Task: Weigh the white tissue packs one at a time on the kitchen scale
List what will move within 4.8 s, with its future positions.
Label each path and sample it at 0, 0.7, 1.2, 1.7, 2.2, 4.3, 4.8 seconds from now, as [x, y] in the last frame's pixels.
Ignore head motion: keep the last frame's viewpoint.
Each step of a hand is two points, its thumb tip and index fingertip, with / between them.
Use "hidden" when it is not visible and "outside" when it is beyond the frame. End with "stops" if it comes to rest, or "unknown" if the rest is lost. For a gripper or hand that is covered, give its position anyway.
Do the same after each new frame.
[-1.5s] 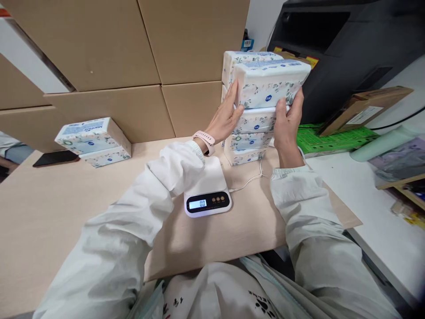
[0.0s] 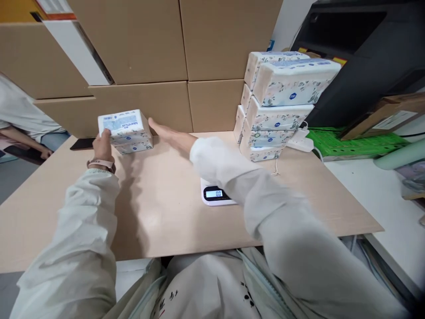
white floral tissue pack: [124, 127] [219, 148] [222, 159] [222, 159] [222, 159] [312, 193] [312, 193]

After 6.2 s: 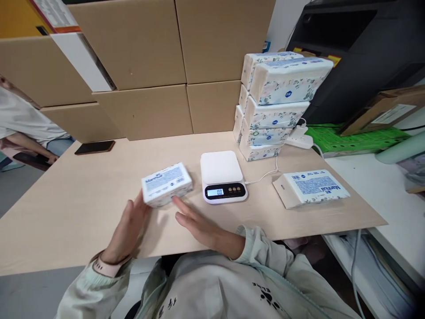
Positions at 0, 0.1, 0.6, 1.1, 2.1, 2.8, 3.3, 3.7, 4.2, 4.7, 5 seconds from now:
white floral tissue pack: [167, 184] [180, 181] [173, 182] [226, 151] [225, 158] stops
left hand: [142, 199]/[160, 182] [154, 199]/[163, 181] [150, 185]/[165, 173] [195, 148]/[209, 136] [171, 174]/[173, 159] unknown
right hand: [172, 220]/[171, 197] [166, 234]/[159, 210] [187, 189]/[190, 173] [255, 163]/[250, 139] [271, 170]/[269, 151] [273, 170]/[271, 150] [271, 170]/[269, 150] [269, 170]/[265, 151] [263, 170]/[260, 152] stops

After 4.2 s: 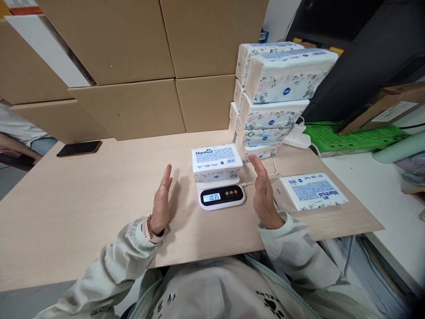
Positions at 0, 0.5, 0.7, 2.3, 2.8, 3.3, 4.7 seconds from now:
white floral tissue pack: [290, 76] [290, 76] [290, 76] [290, 76] [295, 65] [217, 160] [219, 163]
right hand: [257, 177]/[255, 156] [256, 176]/[253, 157] [254, 176]/[252, 157] outside/[397, 149] [372, 13]/[306, 47] [240, 169]/[235, 149] [259, 169]/[249, 155]

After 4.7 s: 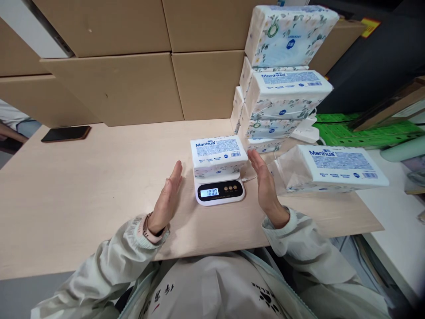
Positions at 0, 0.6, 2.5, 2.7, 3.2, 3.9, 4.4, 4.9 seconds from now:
white floral tissue pack: [218, 156] [218, 156] [213, 162] [168, 173] [144, 175] [123, 133] stops
white floral tissue pack: [335, 167] [335, 167] [335, 167] [335, 167] [335, 167] [327, 167] [229, 156] [219, 156]
left hand: [168, 176]/[181, 160] [168, 176]/[181, 161] [180, 155]/[200, 144] [147, 180]/[156, 153] [155, 187]/[155, 162] unknown
right hand: [262, 165]/[253, 149] [262, 165]/[253, 149] [243, 156]/[237, 141] [189, 191]/[196, 155] [186, 218]/[181, 185] [416, 200]/[380, 168] [259, 173]/[261, 137] [241, 167]/[240, 143]

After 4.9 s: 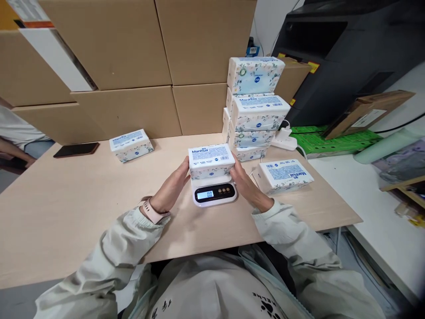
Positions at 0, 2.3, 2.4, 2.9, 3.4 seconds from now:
white floral tissue pack: [211, 161] [211, 161] [211, 161] [211, 161] [205, 151]
left hand: [189, 159]/[200, 151] [156, 180]/[171, 167] [157, 180]/[171, 166] [158, 179]/[174, 167] [186, 153]/[194, 141]
right hand: [229, 169]/[229, 150] [260, 193]/[261, 171] [259, 191]/[262, 170] [255, 184]/[255, 164] [223, 152]/[218, 141]

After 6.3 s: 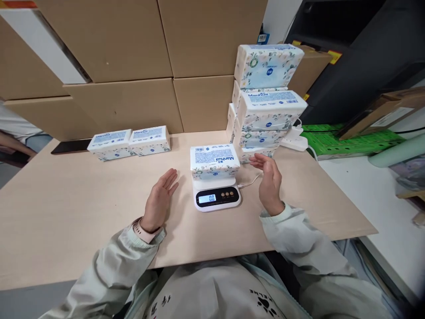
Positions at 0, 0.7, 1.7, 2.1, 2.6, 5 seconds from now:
left hand: [161, 178]/[175, 170] [163, 179]/[176, 175] [167, 180]/[180, 174] [164, 178]/[181, 172] [166, 173]/[185, 167] [240, 93]/[259, 106]
right hand: [268, 161]/[254, 156] [273, 164]/[255, 163] [277, 164]/[254, 164] [278, 163]/[254, 164] [265, 163]/[246, 159] [312, 100]/[290, 104]

